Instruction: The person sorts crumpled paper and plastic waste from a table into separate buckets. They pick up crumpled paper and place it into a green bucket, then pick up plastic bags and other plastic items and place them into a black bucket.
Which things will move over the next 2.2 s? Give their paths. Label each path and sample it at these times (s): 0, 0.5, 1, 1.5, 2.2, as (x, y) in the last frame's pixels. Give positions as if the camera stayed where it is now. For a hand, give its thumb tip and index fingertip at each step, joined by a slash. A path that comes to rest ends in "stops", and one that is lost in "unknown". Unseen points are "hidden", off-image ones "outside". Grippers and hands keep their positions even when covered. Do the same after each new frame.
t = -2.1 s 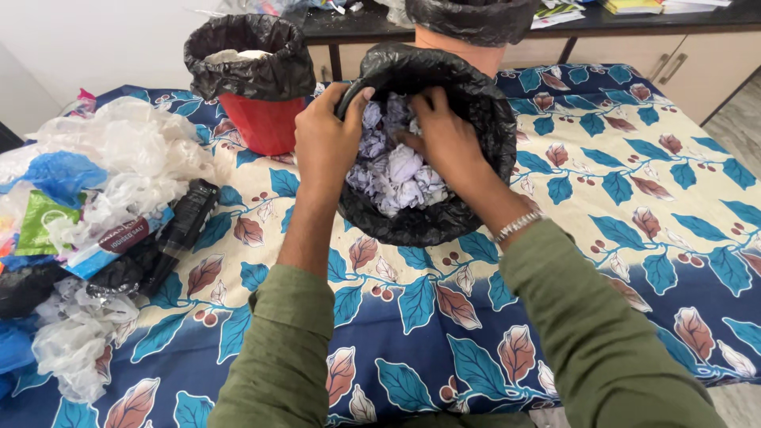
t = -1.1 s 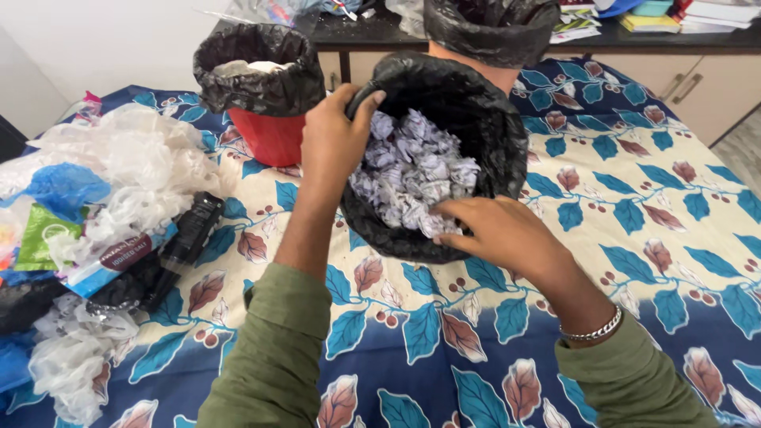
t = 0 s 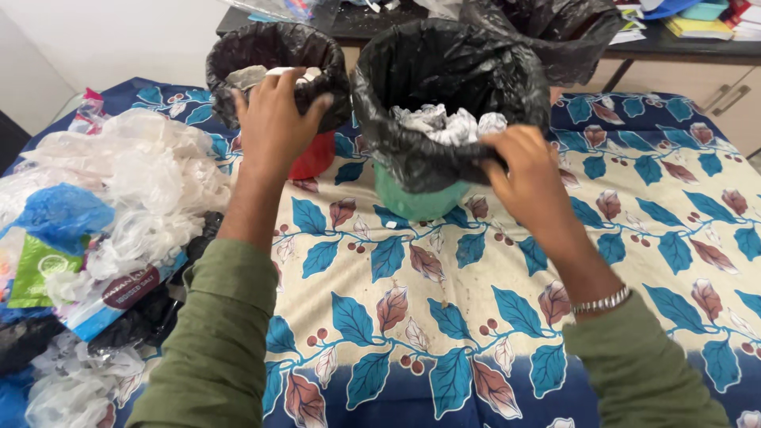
green bucket with black liner: (442, 119) (418, 97) (411, 102) stops
orange bucket with black liner: (549, 42) (549, 42) (549, 42) (541, 65) (660, 196)
left hand: (328, 100)/(301, 70) (301, 121)/(294, 86) (330, 111)/(317, 72) (336, 166)/(323, 141) (287, 363)/(277, 337)
right hand: (481, 162)/(481, 143) (440, 99)/(441, 81) (544, 54)/(571, 20) (536, 96)/(546, 81) (658, 314)/(661, 306)

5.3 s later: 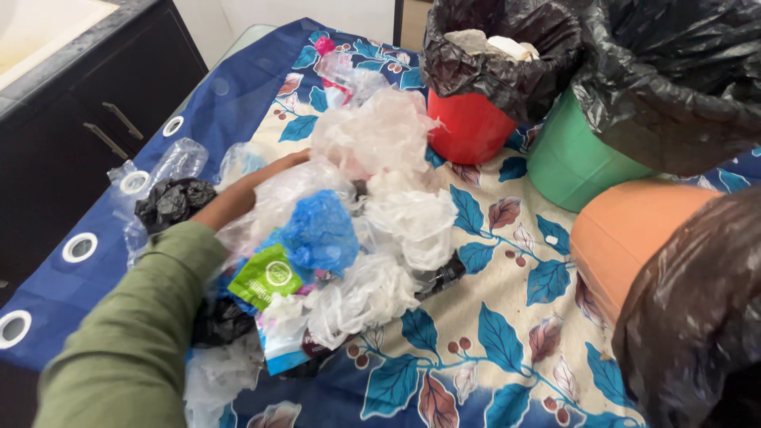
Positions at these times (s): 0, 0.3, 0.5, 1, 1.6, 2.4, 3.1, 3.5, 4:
orange bucket with black liner: hidden hidden (723, 324) outside (737, 316) (728, 327) outside outside outside
pile of plastic bags and wrappers: (351, 220) (378, 241) (397, 243) (384, 305) stops
crumpled black plastic bag: (174, 202) (174, 202) (174, 202) (174, 202) (174, 202) (216, 231) (177, 192) (524, 349) outside
translucent white plastic bag: (416, 224) (460, 238) (478, 223) (537, 249) stops
small light blue plastic bag: (319, 232) (353, 245) (377, 244) (427, 332) stops
green sachet: (268, 278) (306, 295) (335, 300) (372, 377) stops
left hand: (312, 171)/(327, 162) (340, 186)/(351, 175) (342, 188)/(348, 178) (271, 158)/(257, 137) (184, 248)/(138, 202) (231, 252)/(229, 225) (144, 188)/(135, 193) outside outside

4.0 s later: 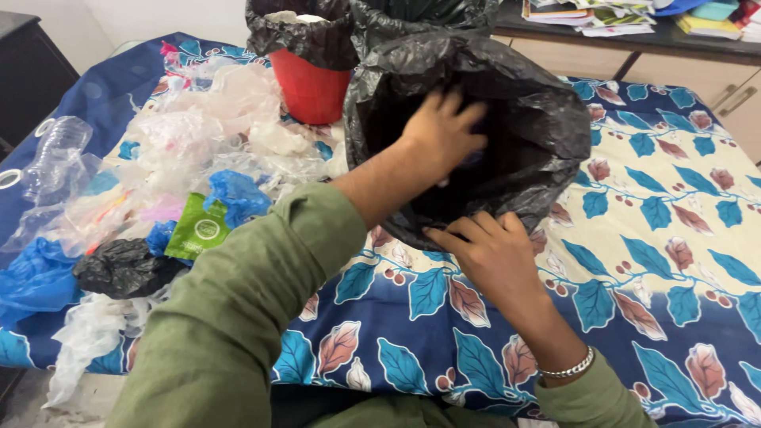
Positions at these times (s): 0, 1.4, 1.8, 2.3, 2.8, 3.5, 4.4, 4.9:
orange bucket with black liner: (466, 140) (470, 131) (474, 123) (467, 128) (461, 131) (483, 127) (535, 113) (525, 126)
crumpled black plastic bag: (466, 149) (483, 149) stops
clear plastic bottle: (57, 155) (57, 155) (57, 155) (63, 153) (54, 155) (45, 61) (402, 200) (399, 216)
left hand: (479, 154)/(494, 135) (261, 103)/(244, 91) (36, 137)/outside (53, 198)/(14, 173) (53, 195)/(11, 190) (30, 140)/(7, 129) (385, 194)/(382, 177) (353, 172)/(363, 152)
right hand: (456, 245)/(432, 230) (549, 110)/(536, 58) (541, 98)/(535, 41) unknown

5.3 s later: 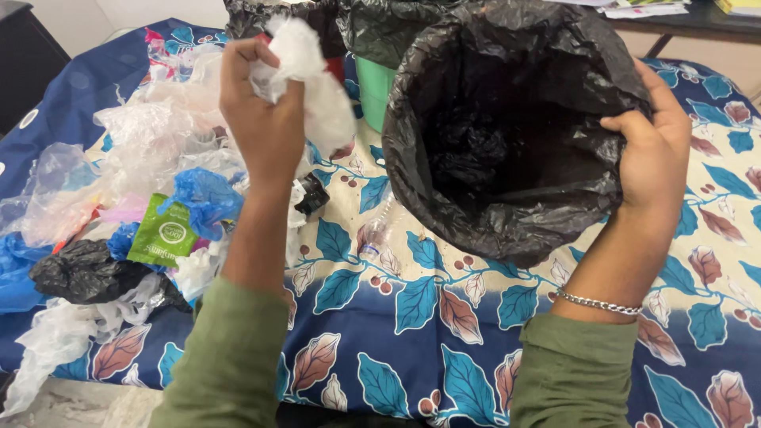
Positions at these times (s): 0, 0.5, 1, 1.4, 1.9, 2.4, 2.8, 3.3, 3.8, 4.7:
orange bucket with black liner: (514, 131) (495, 138) (493, 140) (502, 132) (510, 126) (508, 129) (505, 131) (481, 145) (479, 144) (493, 139)
translucent white plastic bag: (307, 81) (473, 145) (473, 135) (439, 146) stops
thin clear plastic bag: hidden hidden hidden (300, 291) (300, 291) (304, 283) (335, 251) (514, 163) (526, 154) (512, 167)
left hand: (300, 75)/(275, 71) (474, 158)/(484, 151) (465, 182)/(472, 164) (423, 150)/(420, 134) (228, 232)/(195, 186) (309, 292)/(304, 270) (332, 241)/(336, 216) (520, 143)/(523, 119) (502, 167)/(516, 154) (218, 216)/(194, 192)
right hand: (612, 121)/(621, 60) (600, 124)/(604, 65) (596, 127)/(598, 65) (597, 118)/(602, 59) (598, 121)/(599, 86) unknown

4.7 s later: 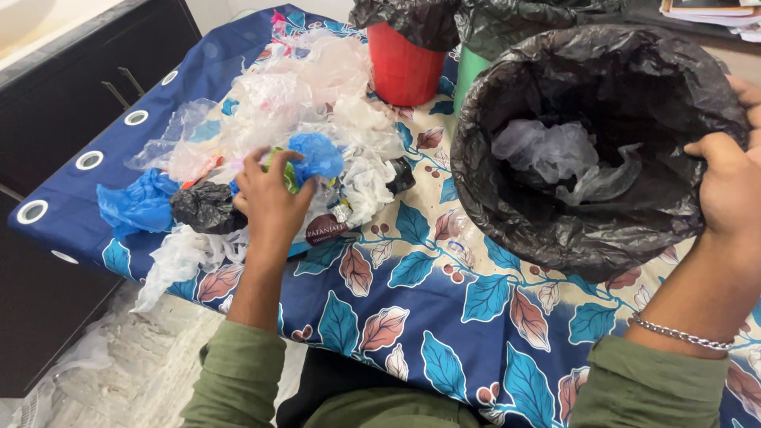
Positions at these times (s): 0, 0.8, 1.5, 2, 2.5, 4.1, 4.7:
orange bucket with black liner: (597, 152) (601, 149) (602, 151) (596, 154) (583, 161) (612, 142) (615, 155)
small light blue plastic bag: (315, 156) (311, 142) (422, 220) (535, 175) (611, 165) (610, 151) (610, 151)
small white plastic scrap: (295, 228) (295, 228) (295, 228) (295, 228) (295, 228) (265, 290) hidden
left hand: (314, 183)/(299, 158) (295, 177)/(294, 155) (412, 240)/(405, 223) (540, 175)/(510, 184) (589, 147)/(607, 123) (265, 294)/(272, 272) (442, 220)/(467, 193)
right hand: (699, 144)/(724, 84) (710, 143)/(733, 87) (714, 146)/(734, 87) (711, 148)/(725, 96) (696, 154)/(707, 104) (743, 146)/(725, 145) (726, 145)/(751, 99)

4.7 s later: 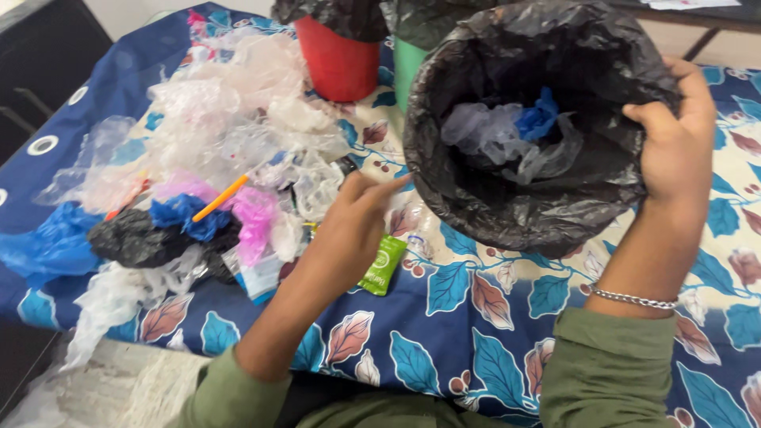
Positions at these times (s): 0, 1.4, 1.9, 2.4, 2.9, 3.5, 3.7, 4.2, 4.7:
orange bucket with black liner: (541, 128) (523, 143) (517, 150) (523, 156) (527, 157) (528, 143) (532, 142) (536, 139) (547, 131)
green sachet: (382, 264) (382, 264) (382, 264) (384, 255) (540, 169) (489, 112) stops
left hand: (384, 213)/(405, 184) (436, 84)/(437, 52) (388, 249)/(381, 231) (382, 282)/(387, 251) (494, 211)/(506, 179) (362, 202)/(355, 193) (319, 243)/(315, 221) (335, 255)/(315, 200) (271, 243)/(269, 216)
right hand: (633, 109)/(648, 64) (625, 144)/(650, 105) (626, 138)/(648, 94) (627, 139)/(643, 108) (630, 142)/(647, 115) (623, 136)/(642, 108) (624, 131)/(637, 101) (626, 121)/(641, 91) (636, 114)/(651, 94)

